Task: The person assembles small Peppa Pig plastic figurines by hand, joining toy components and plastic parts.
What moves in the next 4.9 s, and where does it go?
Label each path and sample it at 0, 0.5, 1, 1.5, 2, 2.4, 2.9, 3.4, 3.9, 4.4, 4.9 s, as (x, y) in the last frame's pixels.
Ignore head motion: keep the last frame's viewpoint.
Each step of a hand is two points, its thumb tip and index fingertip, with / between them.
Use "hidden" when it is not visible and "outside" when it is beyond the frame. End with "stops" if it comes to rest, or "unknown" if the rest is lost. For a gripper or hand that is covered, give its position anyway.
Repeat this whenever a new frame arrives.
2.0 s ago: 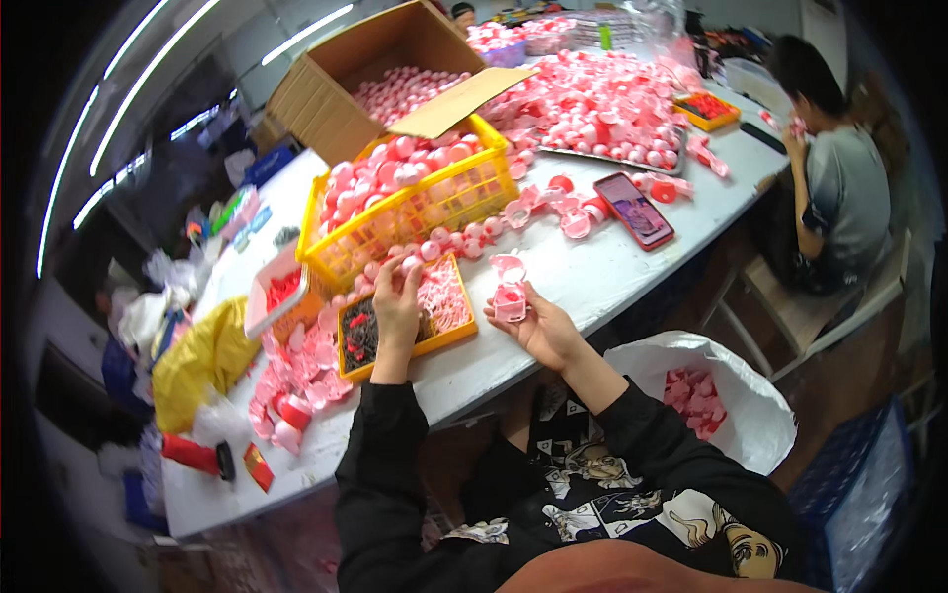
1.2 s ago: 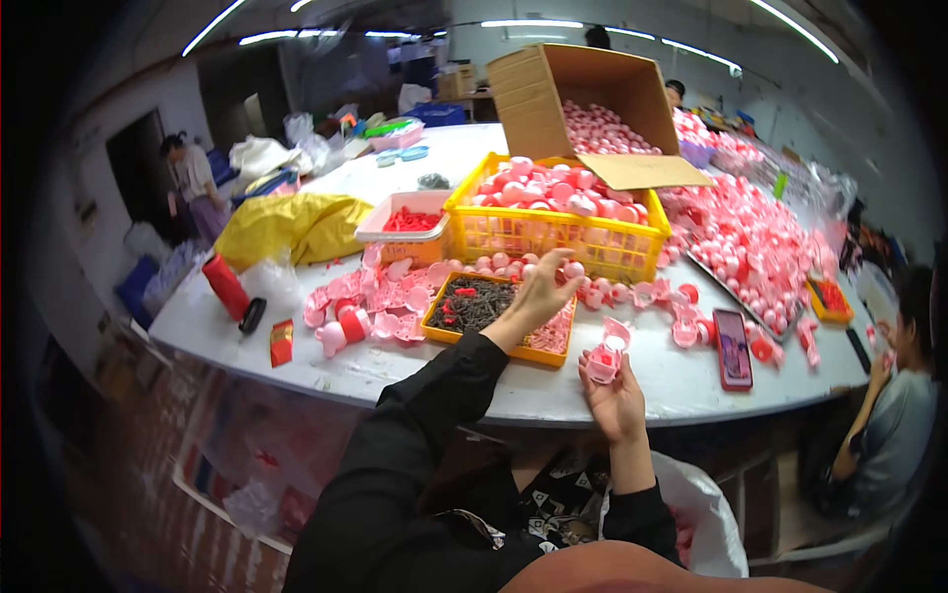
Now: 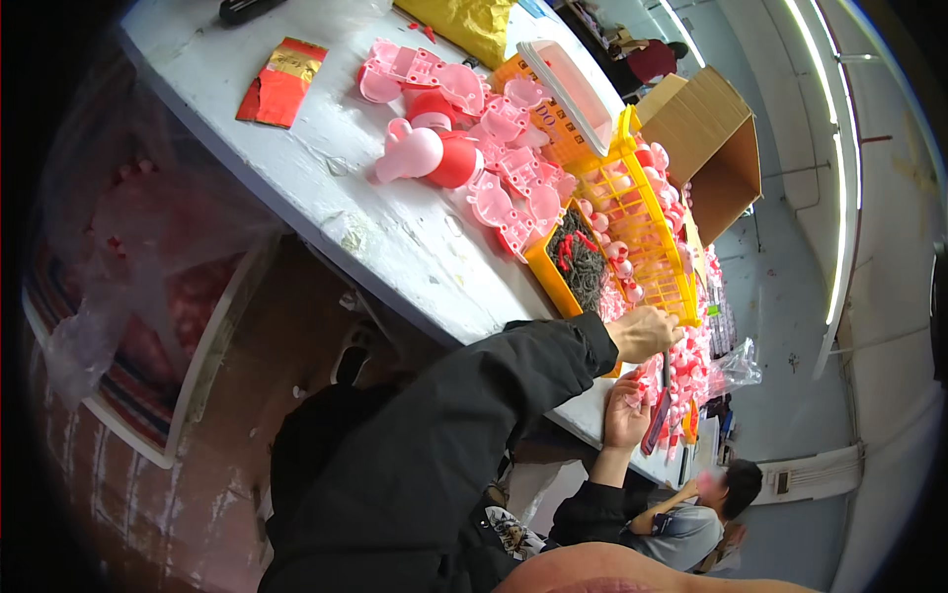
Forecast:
pink and red pig front shell: (643, 388) (639, 386) (633, 379) (624, 374) (625, 371) (628, 380) (636, 380) (638, 380) (638, 379) (638, 378) (638, 387)
pink eye ball with red stem: hidden hidden hidden (671, 298) (672, 323) (675, 284) (668, 159) (671, 157) (669, 165) (673, 174) (695, 241)
left hand: (657, 343)/(669, 333) (656, 341)/(665, 334) (658, 336)/(663, 326) (675, 303)/(675, 284) (674, 329)/(681, 303) (683, 291)/(678, 251) (671, 150)/(654, 111) (675, 146)/(653, 107) (677, 148)/(658, 115) (682, 162)/(662, 124) (708, 260)/(701, 231)

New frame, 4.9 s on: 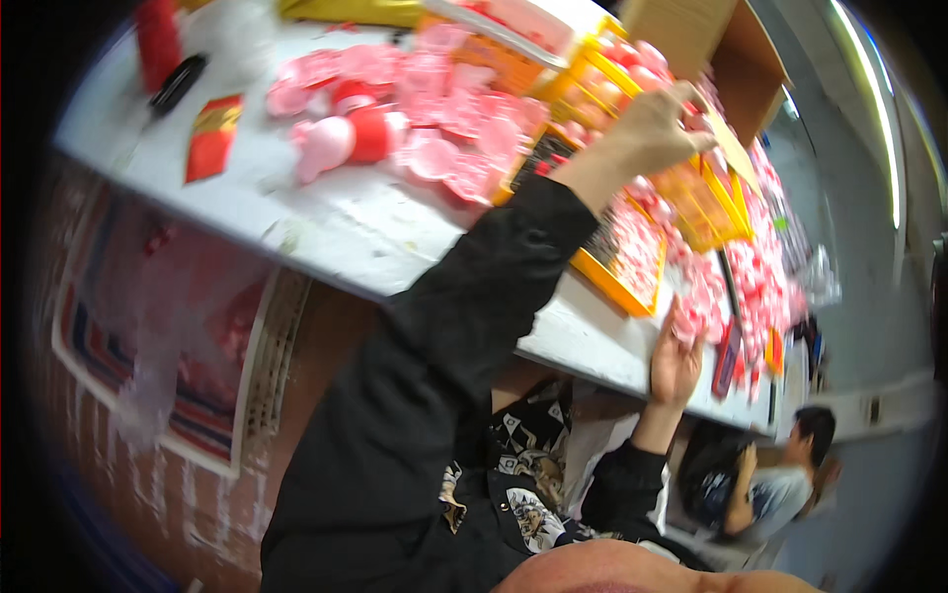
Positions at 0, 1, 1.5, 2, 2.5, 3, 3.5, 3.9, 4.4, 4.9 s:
pink and red pig front shell: (690, 317) (667, 330) (672, 335) (673, 338) (670, 338) (668, 338) (669, 336) (668, 333) (669, 346) (639, 398)
pink eye ball with red stem: (696, 125) (702, 306) (697, 313) (697, 318) (693, 319) (688, 317) (686, 318) (684, 314) (685, 331) (650, 375)
left hand: (718, 143)/(701, 112) (691, 316)/(712, 294) (682, 316)/(711, 300) (680, 317)/(709, 311) (680, 326)/(703, 306) (678, 321)/(695, 302) (690, 322)/(697, 312) (672, 334)/(678, 325) (674, 335)/(685, 326) (625, 400)/(649, 399)
right hand: (706, 330)/(686, 301) (684, 348)/(671, 317) (690, 350)/(676, 321) (694, 354)/(674, 325) (687, 354)/(671, 326) (687, 354)/(668, 325) (686, 352)/(671, 322) (684, 347)/(672, 320) (684, 364)/(670, 334) (656, 414)/(634, 389)

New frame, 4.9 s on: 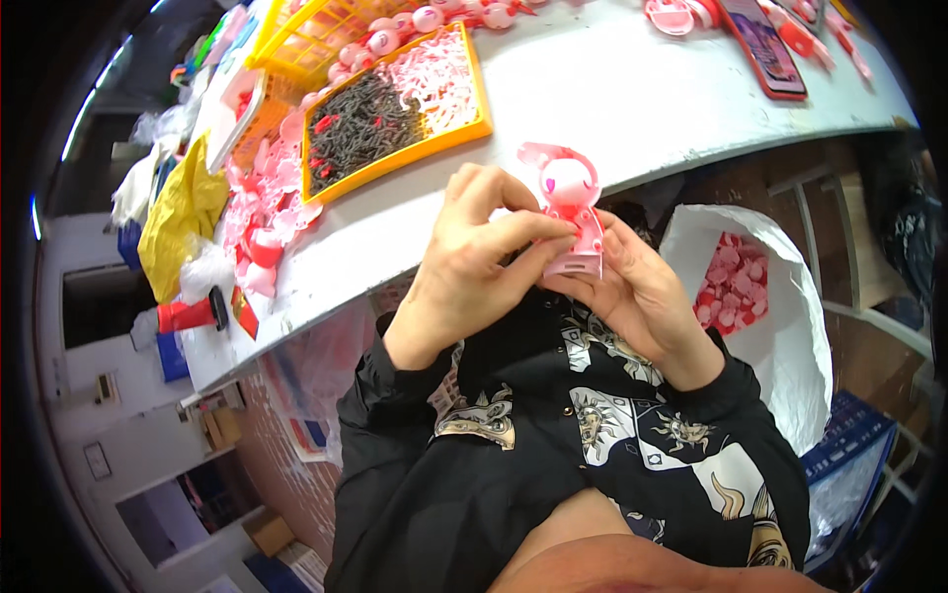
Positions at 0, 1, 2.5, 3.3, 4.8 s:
pink and red pig front shell: (573, 222) (549, 226) (508, 200) (505, 203) (521, 213)
pink eye ball with red stem: (566, 182) (543, 188) (504, 156) (499, 155) (516, 175)
small pale pink toy arm: hidden hidden (529, 180) (525, 185) (554, 206)
left hand: (545, 242)/(566, 222) (394, 35)/(380, 23) (497, 192)/(500, 181) (503, 187)/(499, 182) (437, 97)/(428, 89)
right hand: (617, 227)/(569, 210) (599, 232)/(545, 214) (551, 200)/(513, 182) (546, 199)/(513, 188) (569, 210)/(517, 206)

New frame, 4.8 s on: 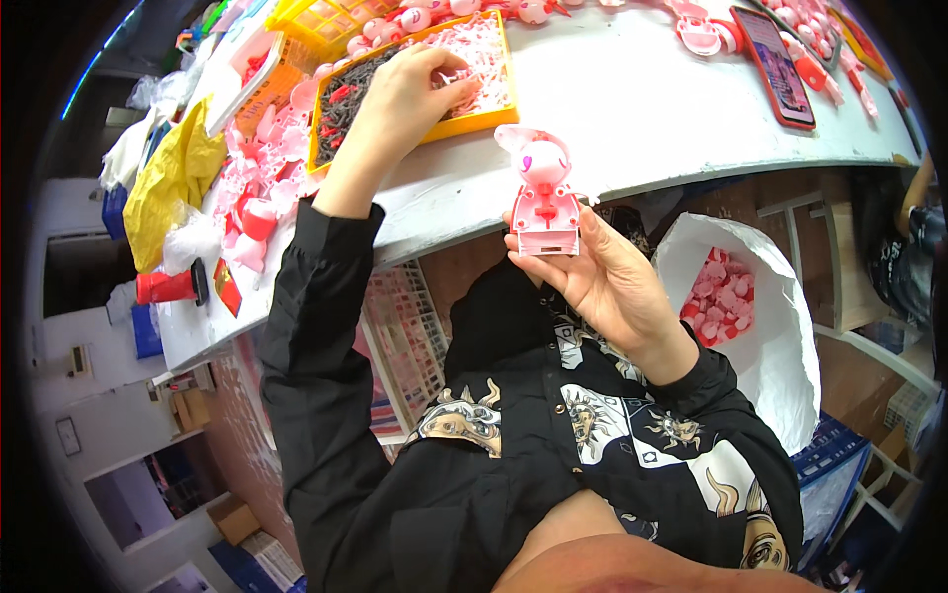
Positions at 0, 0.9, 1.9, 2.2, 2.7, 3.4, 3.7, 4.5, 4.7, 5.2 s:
pink and red pig front shell: (545, 202) (542, 204) (579, 193) (577, 201) (563, 203) hidden hidden (542, 201) stops
pink eye ball with red stem: (544, 165) (540, 167) (584, 154) (582, 161) (568, 164) hidden hidden (546, 157) (545, 165) (533, 162)
small pale pink toy arm: (578, 199) (584, 201) (620, 192) (618, 200) (604, 202) hidden hidden (582, 198) stops
small dark metal spring: hidden hidden hidden hidden (374, 86) (364, 89) (361, 82) (530, 204) (537, 208) (544, 209)
left hand: (466, 80)/(456, 72) (503, 198)/(503, 191) (429, 96)/(434, 79) (402, 95)/(395, 94) (357, 82)/(369, 82) (345, 86)/(347, 83) (344, 83)/(347, 78) (507, 214)/(509, 190) (514, 217)/(527, 191) (505, 223)/(525, 173)
right hand: (595, 204)/(540, 195) (594, 207)/(540, 198) (621, 196)/(565, 181) (619, 203)/(565, 186) (609, 210)/(555, 189) unknown

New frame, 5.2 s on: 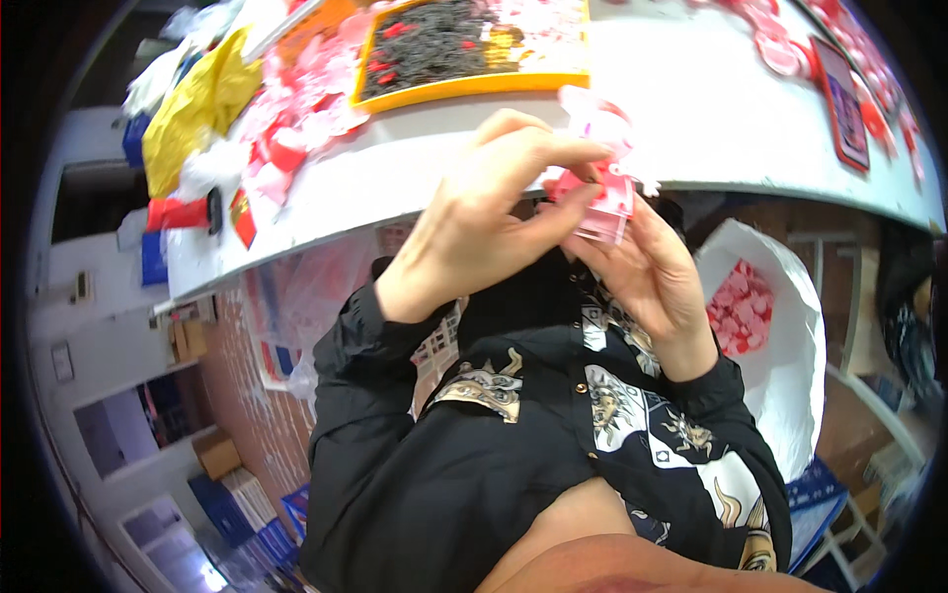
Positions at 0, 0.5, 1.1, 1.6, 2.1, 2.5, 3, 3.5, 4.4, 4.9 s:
pink and red pig front shell: (606, 181) (620, 181) (609, 190) (603, 194) (529, 169) (504, 170) (503, 167) (505, 169) (522, 160) (531, 161)
pink eye ball with red stem: (607, 135) (632, 138) (620, 147) (616, 152) (542, 132) hidden hidden hidden hidden hidden
small pale pink toy arm: (644, 184) (669, 187) (657, 198) (650, 203) (565, 180) (497, 214) (489, 213) (487, 204) (511, 197) (526, 189)
small dark metal spring: (613, 186) (617, 188) (605, 196) (599, 200) (524, 183) hidden hidden hidden hidden hidden
pink and red pig back shell: hidden hidden (322, 170) (345, 181) (323, 163) (414, 175) (421, 165) (465, 161) (481, 152) (496, 151)
left hand: (569, 190)/(606, 143) (300, 139)/(294, 123) (304, 166)/(317, 146) (305, 163)/(303, 131) (350, 192)/(311, 167) (441, 253)/(390, 168) (447, 249)/(385, 165) (449, 231)/(418, 150) (494, 223)/(438, 150) (508, 217)/(454, 147)
right hand: (642, 203)/(586, 166) (673, 208)/(607, 165) (656, 221)/(598, 173) (644, 225)/(590, 178) (559, 204)/(521, 152) (501, 243)/(501, 153) (502, 243)/(507, 152) (510, 229)/(511, 151) (530, 229)/(518, 137) (549, 199)/(519, 142)

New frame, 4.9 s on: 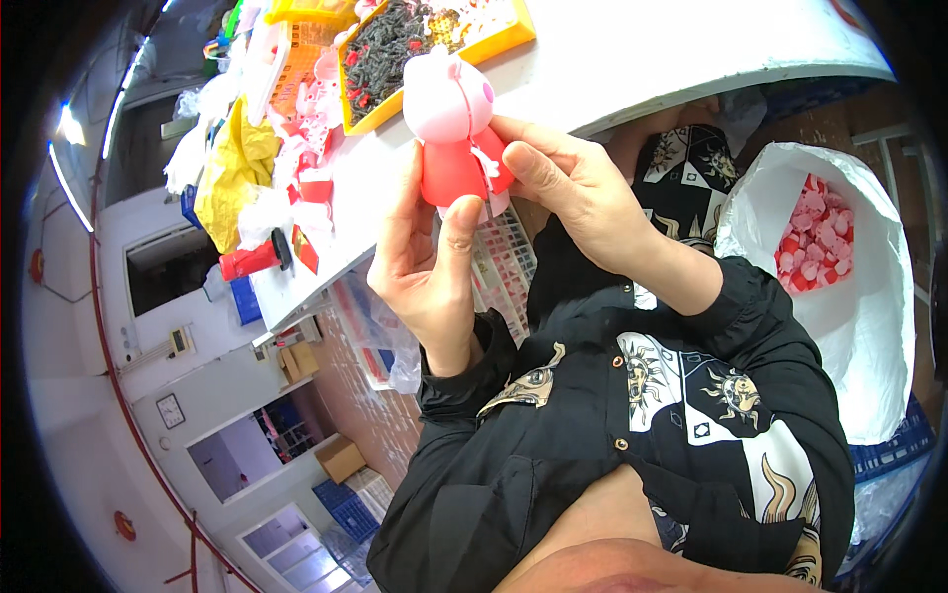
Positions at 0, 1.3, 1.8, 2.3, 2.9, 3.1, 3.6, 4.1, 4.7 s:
pink and red pig front shell: (480, 136) (596, 306) (610, 351) (602, 314) (621, 269) (620, 274) (596, 322) (603, 340) (605, 338)
small pale pink toy arm: (486, 165) (590, 313) (609, 344) (591, 304) (596, 277) (595, 286) hidden hidden hidden
pink and red pig back shell: (441, 141) (584, 299) (605, 337) hidden hidden hidden (600, 307) (604, 325) (607, 323)
left hand: (475, 198)/(406, 152) (594, 337)/(580, 282) (602, 372)/(598, 325) (592, 345)/(586, 304) (620, 291)/(624, 264) (629, 302)/(628, 270) (573, 322)/(574, 291) (598, 354)/(592, 322) (600, 354)/(592, 330)
right hand: (497, 170)/(472, 120) (612, 320)/(587, 266) (625, 359)/(611, 318) (606, 319)/(607, 296) (621, 224)/(605, 224) (614, 235)/(600, 234) (606, 339)/(603, 297) (617, 354)/(609, 310) (616, 349)/(612, 311)

